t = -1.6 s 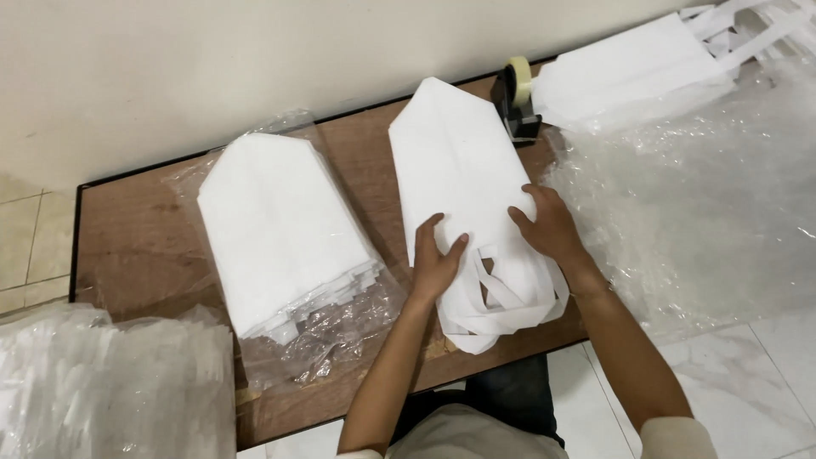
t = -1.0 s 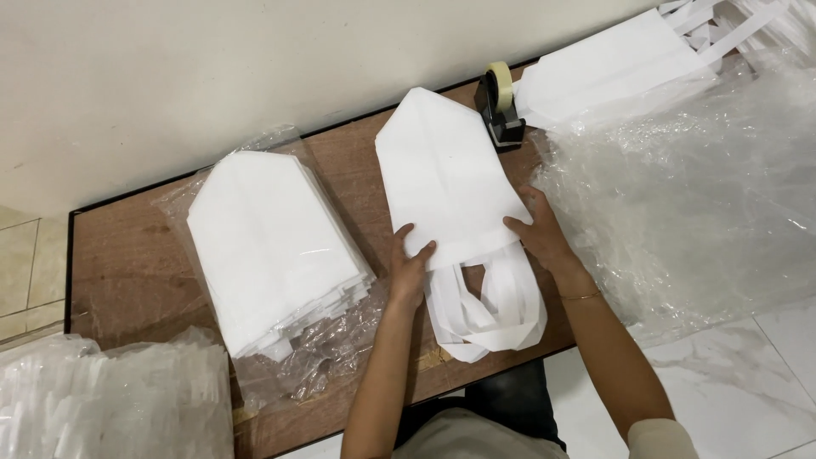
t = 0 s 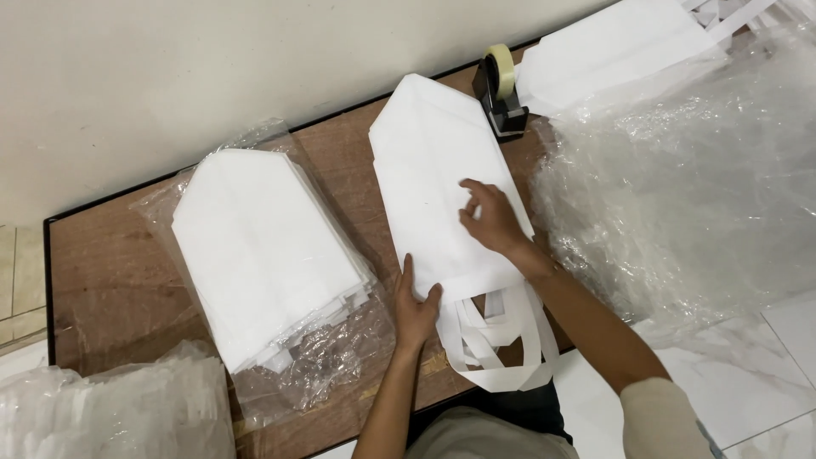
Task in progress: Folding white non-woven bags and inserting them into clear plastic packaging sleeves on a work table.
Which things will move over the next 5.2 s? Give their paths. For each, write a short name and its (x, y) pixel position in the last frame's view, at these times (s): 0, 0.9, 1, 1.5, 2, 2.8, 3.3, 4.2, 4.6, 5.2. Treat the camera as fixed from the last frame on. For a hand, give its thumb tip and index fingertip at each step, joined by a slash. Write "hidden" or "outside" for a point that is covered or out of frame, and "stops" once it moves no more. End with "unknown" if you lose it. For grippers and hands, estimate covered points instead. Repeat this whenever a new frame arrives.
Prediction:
bunch of white non-woven bags: (446, 194) (443, 193) (444, 193) (447, 186) (446, 186) (447, 192) (454, 205) (459, 227) (461, 234) (449, 243)
left hand: (438, 285)/(407, 255) (435, 288)/(405, 256) (438, 287)/(408, 256) (468, 235)/(445, 209) (467, 229)/(443, 206) (447, 229)/(432, 215) (452, 302)/(427, 274) (452, 304)/(433, 294) (460, 317)/(438, 282) (471, 327)/(450, 274)
right hand: (464, 216)/(462, 188) (438, 191)/(433, 180) (432, 175)/(427, 162) (421, 174)/(419, 169) (420, 142)/(427, 110) (492, 240)/(496, 213) (529, 267)/(541, 237) (537, 267)/(533, 266) (531, 272)/(533, 250) (495, 336)/(490, 262)

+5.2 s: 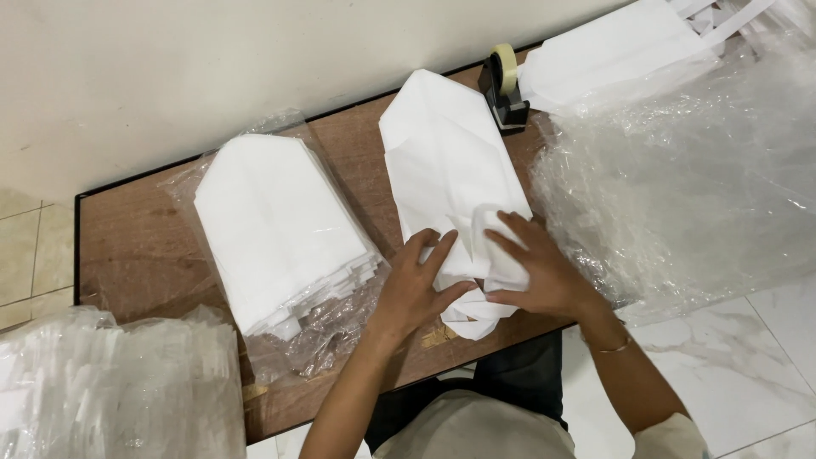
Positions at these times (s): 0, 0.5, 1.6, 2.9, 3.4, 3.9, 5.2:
bunch of white non-woven bags: (453, 208) (450, 208) (454, 197) (455, 161) (479, 206) (463, 226) hidden
clear plastic sleeve of white bags: (287, 247) (287, 247) (287, 247) (287, 247) (287, 247) (287, 247) (281, 223)
left hand: (471, 284)/(452, 234) (425, 278)/(420, 233) (456, 276)/(434, 230) (431, 202)/(435, 202) (490, 280)/(490, 273) (491, 305)/(499, 296) (294, 298)/(289, 295)
right hand: (493, 297)/(490, 227) (596, 212)/(557, 203) (506, 252)/(503, 230) (522, 248)/(560, 211) (513, 226)/(493, 221) (498, 262)/(504, 265) unknown

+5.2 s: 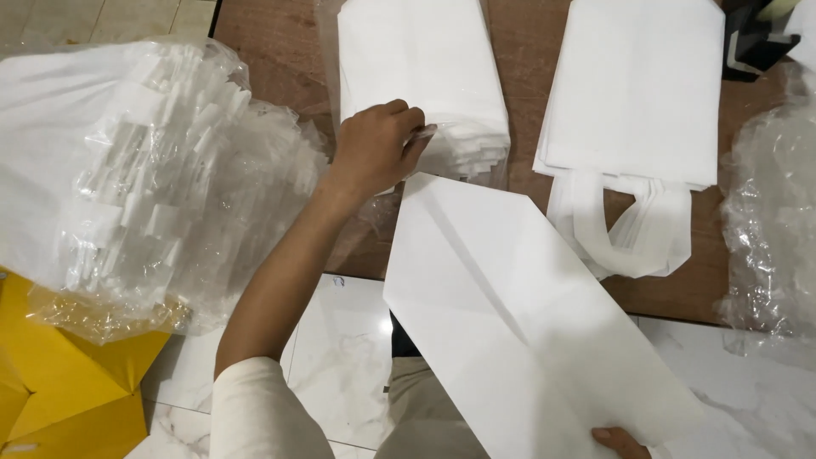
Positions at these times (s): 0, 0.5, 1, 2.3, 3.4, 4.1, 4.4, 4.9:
bunch of white non-woven bags: hidden (487, 336) (465, 313) (452, 274) (414, 180) (409, 141) (414, 120) (404, 99)
clear plastic sleeve of white bags: (418, 70) (419, 87) (416, 98) (414, 83) (401, 106) (399, 101) (399, 103) (399, 93)
left hand: (423, 138)/(419, 134) (444, 180)/(425, 184) (446, 185)/(430, 191) (433, 158)/(453, 156) (348, 211)/(350, 205) (349, 216)/(354, 208) (352, 210)/(354, 202) (346, 201)/(349, 190)

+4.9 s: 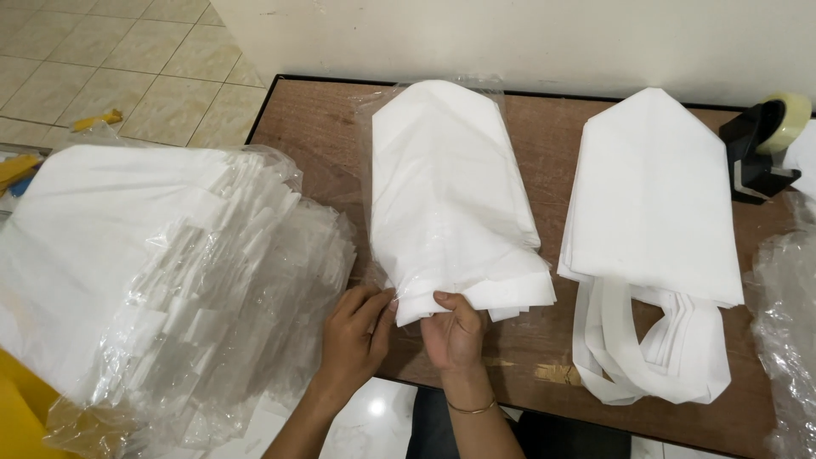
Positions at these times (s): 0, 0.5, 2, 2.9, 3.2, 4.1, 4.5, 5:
bunch of white non-woven bags: (456, 210) (451, 187) (455, 187) (454, 173) (456, 172) (447, 179) (454, 168) (452, 178)
clear plastic sleeve of white bags: (451, 204) (450, 197) (457, 203) (458, 199) (459, 202) (452, 205) (457, 195) (465, 182)
left hand: (392, 305)/(395, 293) (410, 294)/(409, 275) (477, 305)/(483, 301) (468, 323)/(471, 293) (399, 134)/(371, 128) (383, 120)/(353, 129) (395, 113)/(363, 130) (489, 291)/(503, 273)
right hand: (437, 293)/(444, 261) (446, 273)/(453, 274) (456, 305)/(468, 272) (499, 369)/(475, 343) (552, 120)/(553, 122) (516, 98)/(516, 104) (519, 114)/(520, 115) (510, 368)/(510, 367)

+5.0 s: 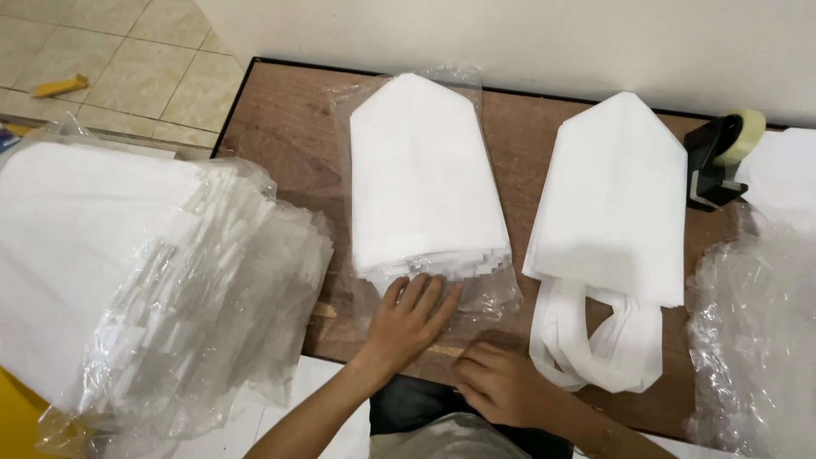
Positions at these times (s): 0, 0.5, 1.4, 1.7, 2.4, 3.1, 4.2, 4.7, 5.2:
bunch of white non-woven bags: (612, 198) (612, 198) (611, 202) (614, 203) (647, 217) (637, 295) (506, 410) (503, 391) (489, 389)
clear plastic sleeve of white bags: (426, 198) (419, 199) (435, 206) (435, 206) (435, 206) (435, 206) (436, 221) (436, 248) (439, 244)
left hand: (444, 302)/(456, 287) (434, 311)/(430, 315) (616, 279)/(587, 238) (614, 275)/(585, 238) (608, 274)/(631, 261) (644, 390)/(639, 388) (447, 274)/(435, 285) (481, 410)/(476, 350) (472, 333)/(455, 278)
right hand: (460, 370)/(460, 368) (418, 296)/(417, 284) (662, 276)/(700, 268) (691, 279)/(712, 267) outside/(809, 259) (641, 363)/(648, 359) outside outside outside

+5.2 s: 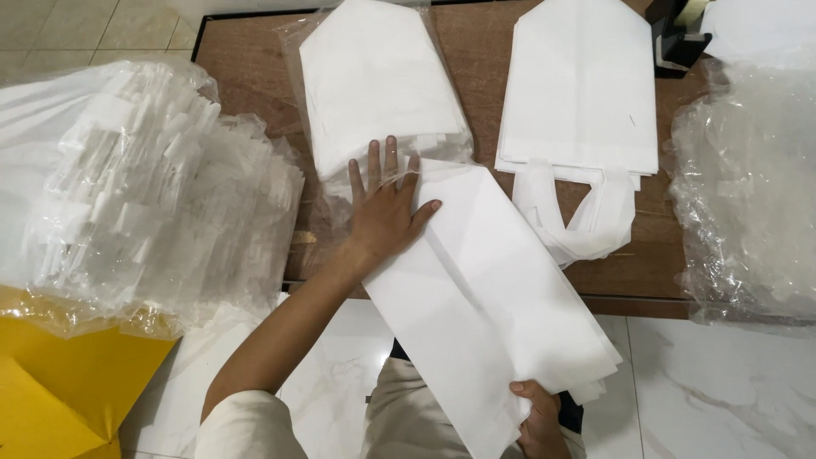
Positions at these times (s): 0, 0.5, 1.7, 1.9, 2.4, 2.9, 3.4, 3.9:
bunch of white non-woven bags: (482, 293) (484, 293) (425, 248) (422, 240) (418, 216) (411, 190) stops
clear plastic sleeve of white bags: (381, 99) (381, 102) (380, 98) (377, 88) (368, 81) (360, 78) (347, 76) (360, 88)
left hand: (438, 203)/(415, 156) (417, 178)/(403, 157) (434, 147)/(400, 118) (439, 153)/(408, 116) (379, 176)/(407, 146) (373, 184)/(368, 195) (361, 180)/(350, 169) (338, 225)/(347, 206)
right hand: (517, 387)/(518, 356) (524, 389)/(533, 346) (437, 331)/(447, 347) (429, 325)/(436, 322) (431, 287)/(433, 271) (421, 257)/(427, 239) (421, 257)/(433, 239) (432, 274)/(449, 252)

